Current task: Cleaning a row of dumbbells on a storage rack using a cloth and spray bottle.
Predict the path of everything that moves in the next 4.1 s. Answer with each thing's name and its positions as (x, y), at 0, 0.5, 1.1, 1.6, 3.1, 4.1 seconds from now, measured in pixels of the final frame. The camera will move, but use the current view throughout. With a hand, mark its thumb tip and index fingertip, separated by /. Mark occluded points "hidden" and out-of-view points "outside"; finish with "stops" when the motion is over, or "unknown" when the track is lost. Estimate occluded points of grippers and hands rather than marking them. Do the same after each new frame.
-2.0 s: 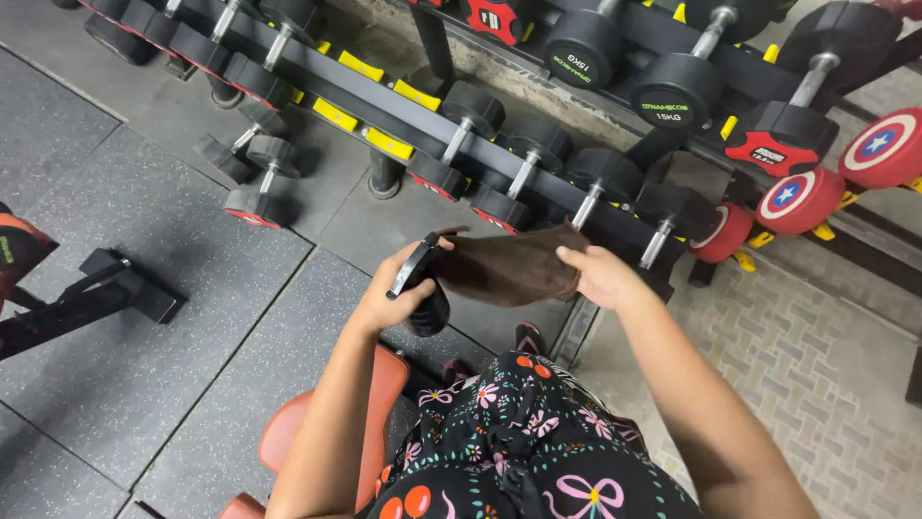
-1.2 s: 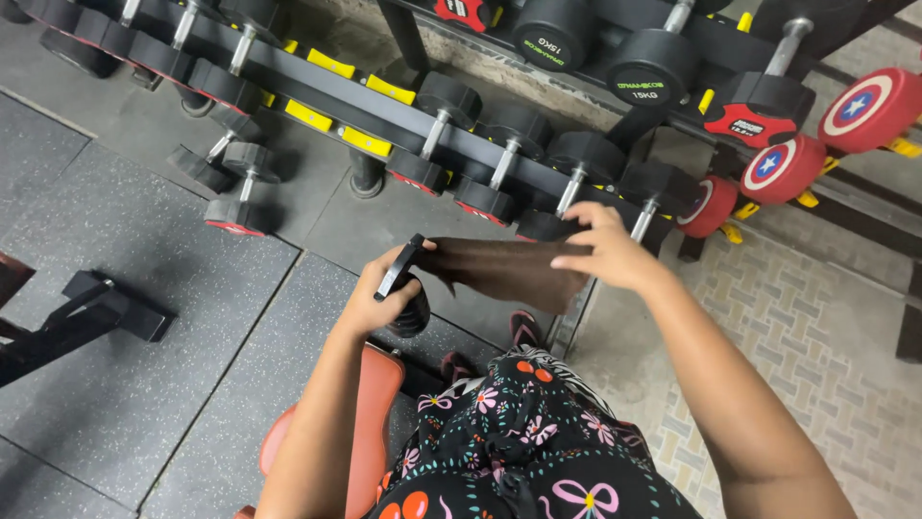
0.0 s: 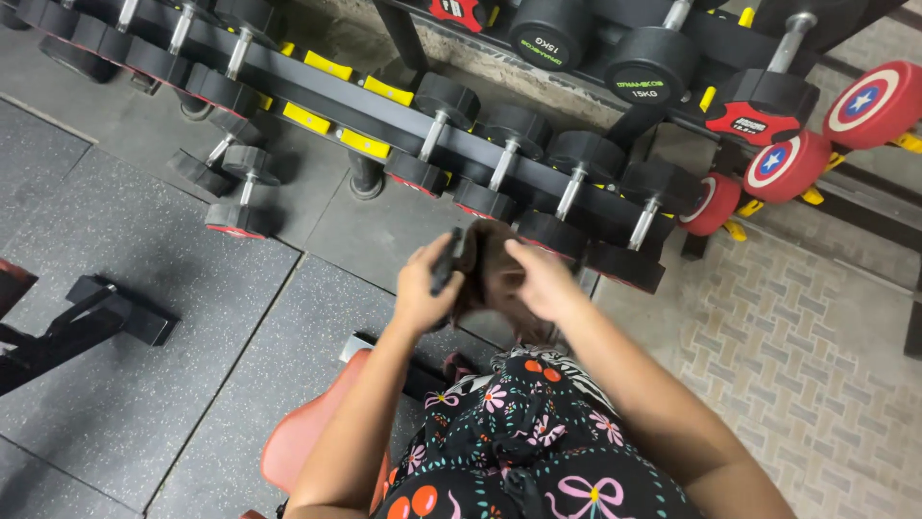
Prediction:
brown cloth: (493, 271) (511, 273) (571, 218) (599, 187) (600, 139) (588, 130)
black spray bottle: (445, 271) (483, 289) (555, 234) (562, 221) (559, 186) (556, 208)
left hand: (456, 276)/(447, 233) (496, 291)/(501, 248) (566, 240)/(573, 204) (578, 232)/(580, 202) (580, 189)/(571, 157) (576, 210)/(567, 178)
right hand: (515, 242)/(505, 248) (511, 282)/(500, 273) (569, 241)/(557, 204) (618, 171)/(594, 182) (591, 169)/(576, 151) (580, 147)/(575, 130)

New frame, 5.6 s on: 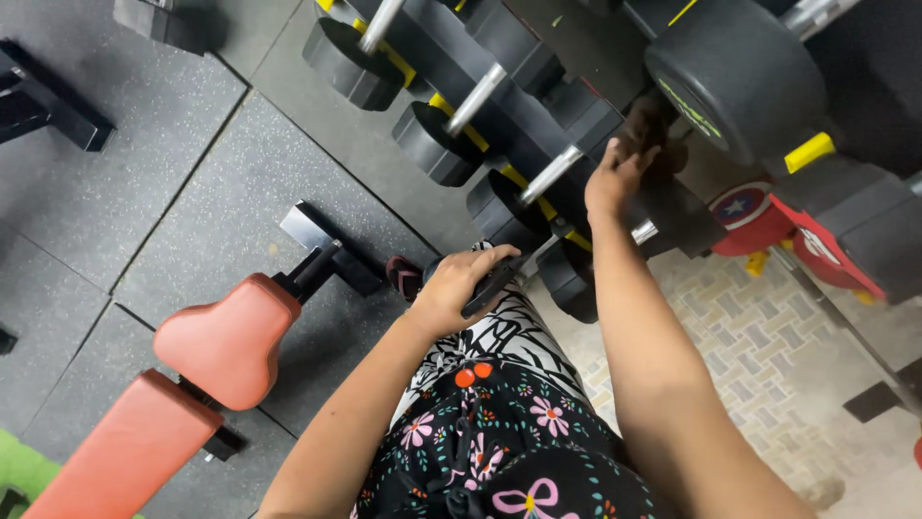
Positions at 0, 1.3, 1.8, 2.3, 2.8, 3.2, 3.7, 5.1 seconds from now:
brown cloth: (645, 141) (615, 102) (637, 173) (442, 271) (322, 342) (419, 238) (425, 115) (437, 100)
black spray bottle: (478, 284) (480, 265) (455, 286) (376, 347) (306, 352) (279, 338) (294, 269) (315, 218)
left hand: (501, 293)/(516, 251) (495, 278)/(506, 225) (471, 298)/(487, 250) (388, 359)/(392, 314) (314, 365)/(302, 343) (293, 346)/(285, 302) (313, 273)/(292, 223) (345, 221)/(311, 166)
right hand: (622, 138)/(651, 140) (555, 117)/(558, 100) (607, 205)/(613, 186) (466, 261)/(459, 247) (318, 335)/(318, 315) (438, 229)/(428, 213) (419, 193)/(388, 146) (388, 148)/(392, 116)

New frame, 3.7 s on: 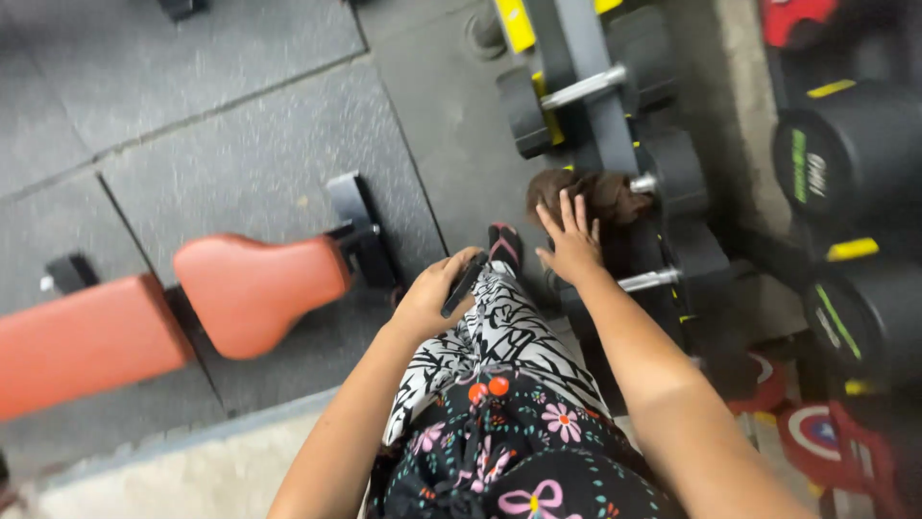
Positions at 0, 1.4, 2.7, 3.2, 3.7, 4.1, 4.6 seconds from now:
brown cloth: (585, 198) (580, 181) (584, 274) (525, 318) (574, 327) (477, 291) (449, 329)
black spray bottle: (457, 288) (485, 249) (442, 369) (474, 344) (502, 360) (447, 374) (363, 398)
left hand: (471, 300)/(478, 250) (508, 264)/(506, 204) (451, 381)/(466, 338) (481, 356)/(497, 312) (506, 366)/(542, 339) (455, 397)/(491, 348) (381, 410)/(404, 370)
right hand: (540, 254)/(537, 203) (516, 196)/(528, 169) (622, 275)/(605, 272) (546, 297)/(539, 289) (567, 292)/(550, 277) (533, 248)/(519, 238) (506, 270)/(476, 258)

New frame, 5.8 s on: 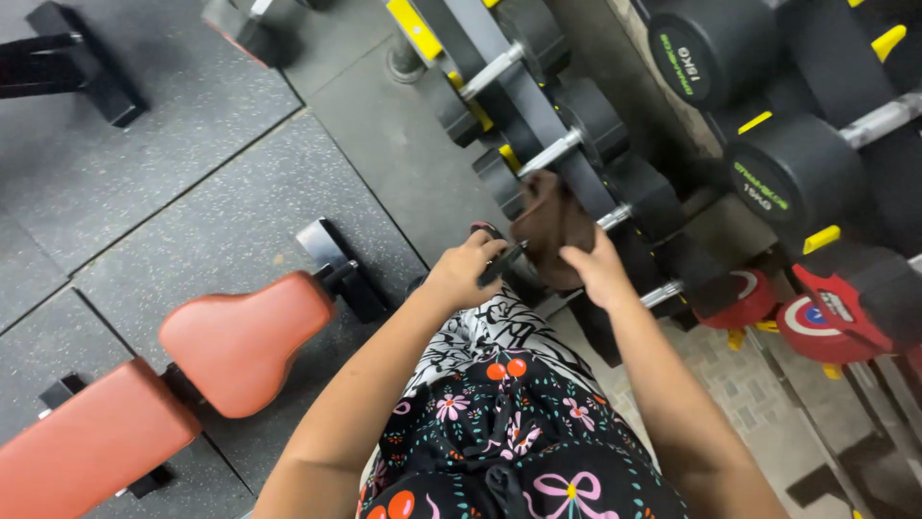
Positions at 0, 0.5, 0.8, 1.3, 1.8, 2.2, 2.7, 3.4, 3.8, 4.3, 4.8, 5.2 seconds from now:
brown cloth: (552, 231) (670, 151) (594, 110) (596, 130) (615, 126) (574, 99) (572, 96) (590, 100) (579, 120) (592, 126) (520, 226) (372, 305)
black spray bottle: (487, 268) (503, 221) (502, 209) (489, 208) (487, 210) (496, 201) (497, 203) (501, 204) (488, 205) (483, 223) (425, 290) (355, 319)
left hand: (498, 283)/(505, 246) (519, 233)/(528, 192) (514, 222)/(521, 178) (505, 220)/(509, 174) (506, 223)/(506, 176) (515, 216)/(521, 167) (514, 221)/(520, 170) (521, 218)/(524, 171) (510, 219)/(510, 168) (500, 240)/(507, 189) (435, 304)/(443, 258) (358, 331)/(353, 291)
right hand: (563, 249)/(565, 219) (639, 179)/(676, 157) (563, 150)/(568, 117) (593, 118)/(607, 105) (643, 110)/(656, 99) (548, 121)/(550, 84) (556, 132)/(546, 101) (573, 133)/(572, 95) (540, 110)/(549, 103) (581, 172)/(572, 132) (525, 207)/(527, 196) (389, 313)/(361, 267)

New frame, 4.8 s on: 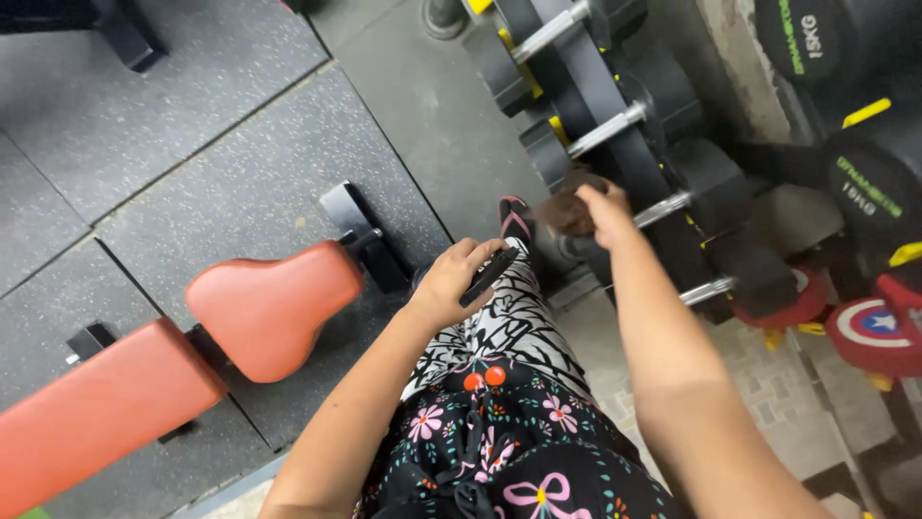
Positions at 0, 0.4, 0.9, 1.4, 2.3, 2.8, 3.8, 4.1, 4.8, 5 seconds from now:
brown cloth: (571, 208) (423, 290) (396, 265) (489, 120) (539, 36) (518, 74) outside (478, 33) (469, 27) (486, 37)
black spray bottle: (480, 277) (400, 300) (370, 287) (376, 196) (421, 117) (412, 120) (410, 98) (417, 100) (434, 113) (434, 119)
left hand: (489, 292)/(502, 243) (402, 313)/(399, 271) (378, 305)/(372, 256) (392, 209)/(379, 154) (439, 128)/(422, 65) (434, 131)/(417, 75) (431, 113)/(421, 49) (437, 111)/(424, 55) (455, 130)/(437, 70) (456, 136)/(447, 72)
right hand: (579, 188)/(580, 175) (443, 300)/(413, 248) (413, 273)/(388, 219) (485, 118)/(483, 84) (543, 56)/(536, 35) (538, 96)/(519, 83) (492, 34)/outside (465, 50)/(468, 29) (465, 47)/(466, 31) (499, 85)/(472, 48)

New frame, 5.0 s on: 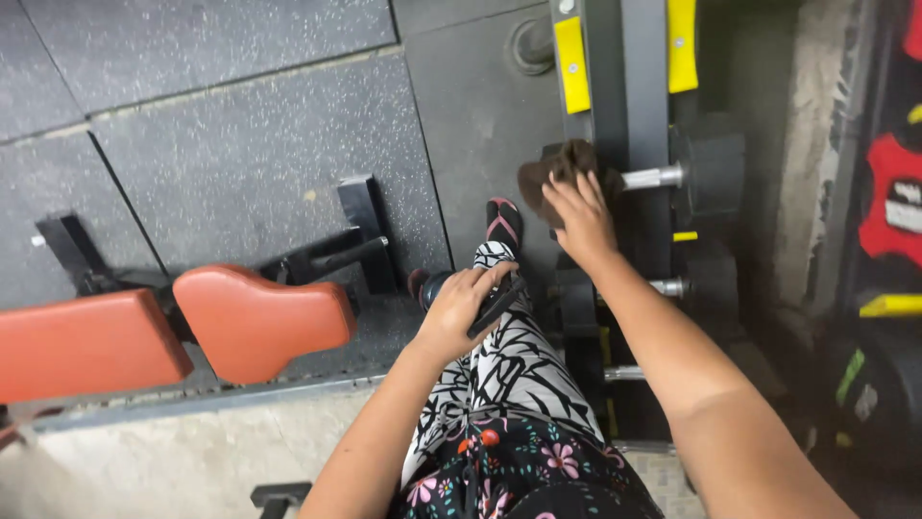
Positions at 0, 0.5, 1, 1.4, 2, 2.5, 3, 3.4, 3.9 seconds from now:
brown cloth: (565, 180) (575, 269) (435, 386) (537, 305) (717, 179) (720, 204) (724, 161) (694, 122) (728, 143)
black spray bottle: (481, 300) (433, 379) (418, 379) (430, 386) (511, 287) (539, 272) (549, 268) (548, 263) (559, 249)
left hand: (496, 321)/(511, 263) (444, 391)/(456, 349) (418, 396)/(421, 357) (436, 404)/(447, 358) (519, 302)/(538, 248) (550, 295)/(570, 232) (559, 284)/(581, 223) (557, 282)/(577, 218) (568, 272)/(592, 208)
right hand: (558, 227)/(546, 187) (564, 283)/(584, 276) (451, 408)/(450, 369) (576, 312)/(564, 302) (696, 177)/(757, 144) (680, 223)/(715, 173) (676, 209)/(696, 153) (669, 125)/(675, 113) (668, 115)/(676, 110)

